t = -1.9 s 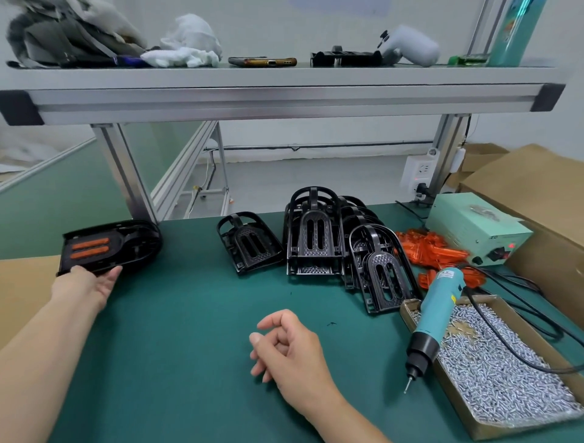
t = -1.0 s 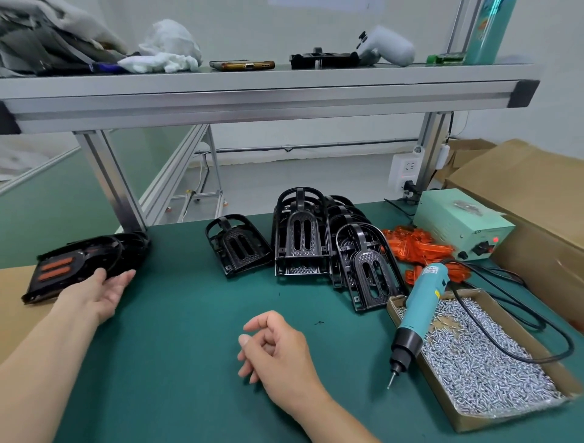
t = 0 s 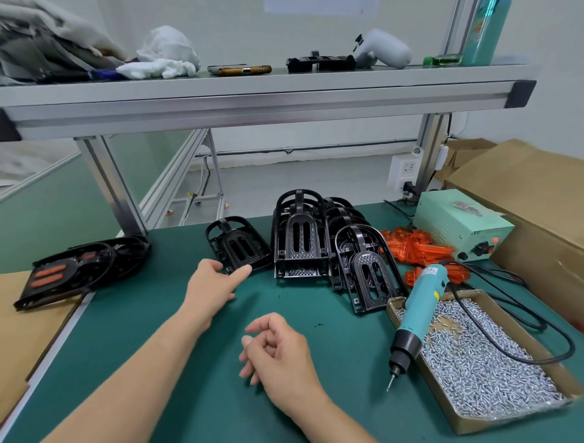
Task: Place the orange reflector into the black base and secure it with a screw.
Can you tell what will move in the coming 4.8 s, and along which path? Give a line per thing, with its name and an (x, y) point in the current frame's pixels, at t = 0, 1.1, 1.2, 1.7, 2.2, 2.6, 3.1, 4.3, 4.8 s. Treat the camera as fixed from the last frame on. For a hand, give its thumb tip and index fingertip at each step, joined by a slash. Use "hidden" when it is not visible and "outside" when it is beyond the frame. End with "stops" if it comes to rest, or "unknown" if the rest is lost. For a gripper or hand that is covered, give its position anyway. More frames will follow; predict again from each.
black plastic pedal base: (239, 245) (237, 274) (235, 280) (225, 308) (238, 315) (187, 306) (233, 349) (266, 418) (273, 406)
black plastic pedal base: hidden hidden hidden (240, 304) (256, 319) (254, 327) (249, 331) stops
left hand: (250, 265)/(224, 269) (232, 312)/(220, 304) (229, 322)/(218, 313) (222, 348)/(209, 344) (230, 354)/(215, 355) (171, 336)/(184, 343) (185, 357)/(205, 379) (259, 410)/(238, 352) (271, 413)/(246, 340)
right hand: (249, 338)/(249, 335) (253, 336)/(251, 332) (255, 333)/(253, 331) (285, 327)/(275, 321) (287, 331)/(273, 308) (272, 320)/(283, 289) (294, 313)/(283, 290) (286, 331)/(280, 308) (317, 277)/(310, 260)

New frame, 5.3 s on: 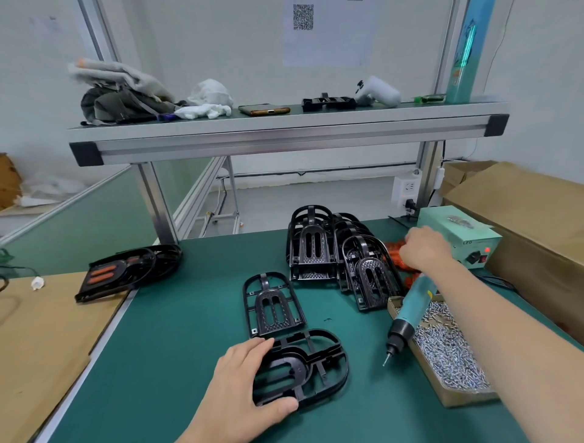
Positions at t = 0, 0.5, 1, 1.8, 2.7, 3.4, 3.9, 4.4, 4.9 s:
black plastic pedal base: (297, 368) (301, 362) (303, 375) (303, 412) (303, 418) stops
orange reflector: hidden hidden hidden (326, 309) (289, 347) (283, 357) (283, 356) (284, 356) (289, 381)
left hand: (295, 405)/(275, 331) (296, 403)/(278, 331) (300, 407)/(281, 333) (303, 414)/(285, 336) (254, 357)/(250, 383) (261, 357)/(266, 370) (271, 364)/(273, 375) (271, 372)/(261, 378) (282, 392)/(277, 390)
right hand: (412, 248)/(412, 244) (422, 260)/(424, 261) (428, 261)/(424, 257) (326, 305)/(321, 302) (294, 342)/(291, 336) (288, 351)/(285, 343) (287, 353)/(286, 342) (316, 345)/(302, 325) (301, 365)/(297, 363)

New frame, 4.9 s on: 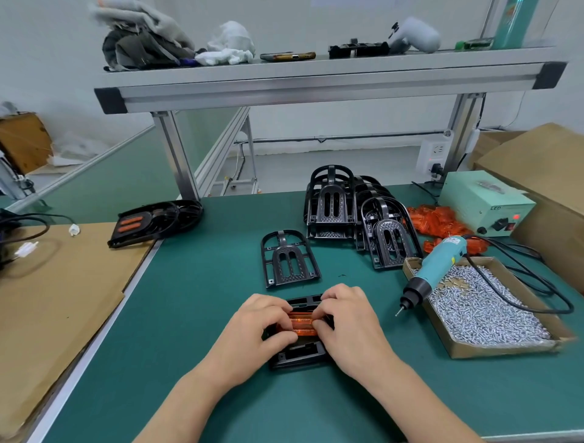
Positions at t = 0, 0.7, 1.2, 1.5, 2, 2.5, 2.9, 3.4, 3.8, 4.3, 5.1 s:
orange reflector: (302, 324) (302, 333) (312, 331) (313, 329) (314, 331) (312, 333) (313, 332) (308, 336) stops
small silver screw: hidden hidden hidden hidden hidden hidden (456, 291) (375, 294) (305, 297) stops
left hand: (295, 334)/(291, 331) (292, 330)/(292, 332) (301, 327)/(303, 335) (306, 322)/(306, 334) (308, 325)/(308, 335) (306, 326)/(305, 334) (306, 326)/(305, 335) (295, 300)/(302, 304) (298, 295)/(314, 296) (310, 300)/(316, 300) (304, 302)/(300, 301)
right hand: (314, 313)/(310, 311) (309, 311)/(304, 313) (359, 279)/(355, 280) (440, 277)/(434, 284) (441, 306)/(438, 308) (448, 294)/(443, 296) (446, 294)/(443, 299) (388, 270)/(385, 273) (312, 296)/(302, 294) (311, 288)/(305, 283) (421, 248)/(454, 256)

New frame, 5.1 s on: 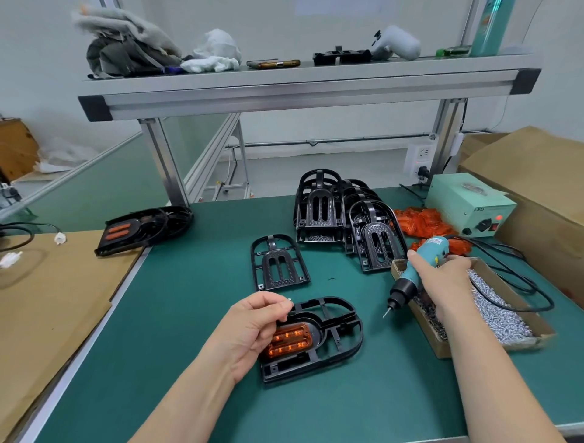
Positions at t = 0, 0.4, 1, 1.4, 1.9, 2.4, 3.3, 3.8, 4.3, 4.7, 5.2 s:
teal electric screwdriver: (420, 269) (425, 267) (400, 241) (393, 242) (392, 244) (386, 245) (343, 245) (318, 242) (320, 240) (359, 235) (371, 248)
small silver screw: (289, 301) (288, 303) (307, 311) (306, 310) (306, 312) (306, 313) hidden hidden hidden hidden hidden
left hand: (292, 307)/(288, 306) (290, 307)/(286, 308) (305, 314)/(303, 319) (305, 313)/(303, 318) (306, 315)/(303, 319) (303, 321)/(302, 325) (289, 335)/(286, 323) (287, 335)/(286, 327) (289, 335)/(286, 328) (277, 320)/(277, 306) (239, 326)/(248, 300)
right hand: (408, 250)/(440, 257) (411, 244)/(419, 251) (378, 210)/(390, 216) (368, 215)/(382, 219) (367, 216)/(382, 223) (365, 217)/(378, 226) (321, 233)/(328, 244) (299, 239)/(306, 250) (299, 239)/(307, 251) (336, 216)/(346, 226) (359, 220)/(364, 232)

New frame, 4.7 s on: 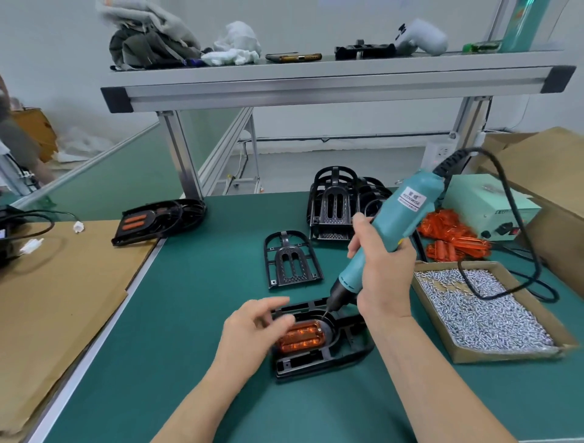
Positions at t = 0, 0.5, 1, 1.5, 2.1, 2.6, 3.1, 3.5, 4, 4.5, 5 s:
teal electric screwdriver: (388, 236) (395, 248) (389, 245) (385, 240) (378, 244) (378, 246) (382, 248) (375, 253) (371, 256) (371, 255) (365, 242)
small silver screw: hidden hidden hidden (279, 311) (290, 313) (292, 316) (294, 311) (292, 313) (289, 314) (289, 313) (288, 318)
left hand: (290, 316)/(290, 302) (252, 320)/(261, 295) (275, 302)/(279, 301) (276, 318)/(284, 309) (286, 322)/(289, 315) (288, 325)/(290, 317) (290, 317)/(292, 312) (285, 321)/(299, 300) (280, 319)/(293, 301) (278, 322)/(292, 301) (307, 370)/(269, 276)
right hand: (356, 215)/(365, 225) (378, 220)/(382, 232) (371, 212)/(377, 227) (366, 205)/(373, 218) (357, 210)/(364, 226) (358, 214)/(365, 228) (367, 216)/(372, 229) (362, 223)/(367, 236) (358, 225)/(364, 238) (357, 225)/(363, 239) (342, 215)/(350, 228)

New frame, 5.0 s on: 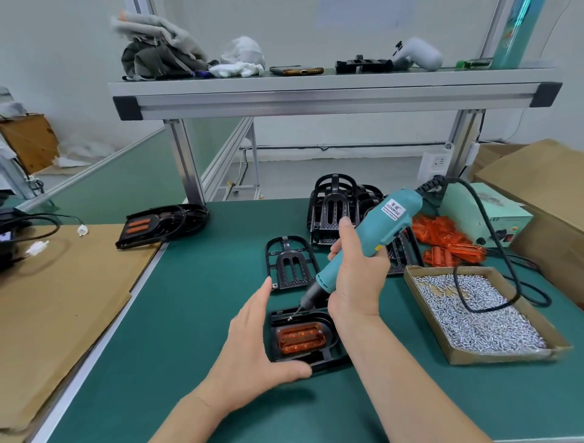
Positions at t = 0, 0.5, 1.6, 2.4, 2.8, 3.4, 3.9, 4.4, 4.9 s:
black plastic pedal base: (315, 340) (314, 341) (315, 340) (316, 339) (321, 337) (315, 331) (299, 305) (282, 296) (270, 277)
orange reflector: (301, 339) (301, 339) (301, 339) (301, 339) (301, 339) (297, 333) (280, 316) (261, 305) (250, 273)
teal electric screwdriver: (364, 245) (320, 247) (309, 249) (374, 231) (431, 263) (431, 269) stops
left hand: (308, 369)/(272, 278) (306, 378)/(265, 281) (306, 378)/(264, 283) (305, 376)/(266, 284) (307, 375)/(267, 283) (301, 369)/(259, 281) (276, 339)/(246, 282) (224, 280)/(236, 275) (238, 296)/(248, 300)
right hand: (342, 220)/(350, 232) (291, 238)/(299, 254) (279, 243)/(287, 261) (352, 205)/(356, 216) (437, 237)/(429, 245) (420, 256)/(444, 265) (350, 299)/(339, 266) (325, 296)/(324, 293) (299, 285)/(298, 290)

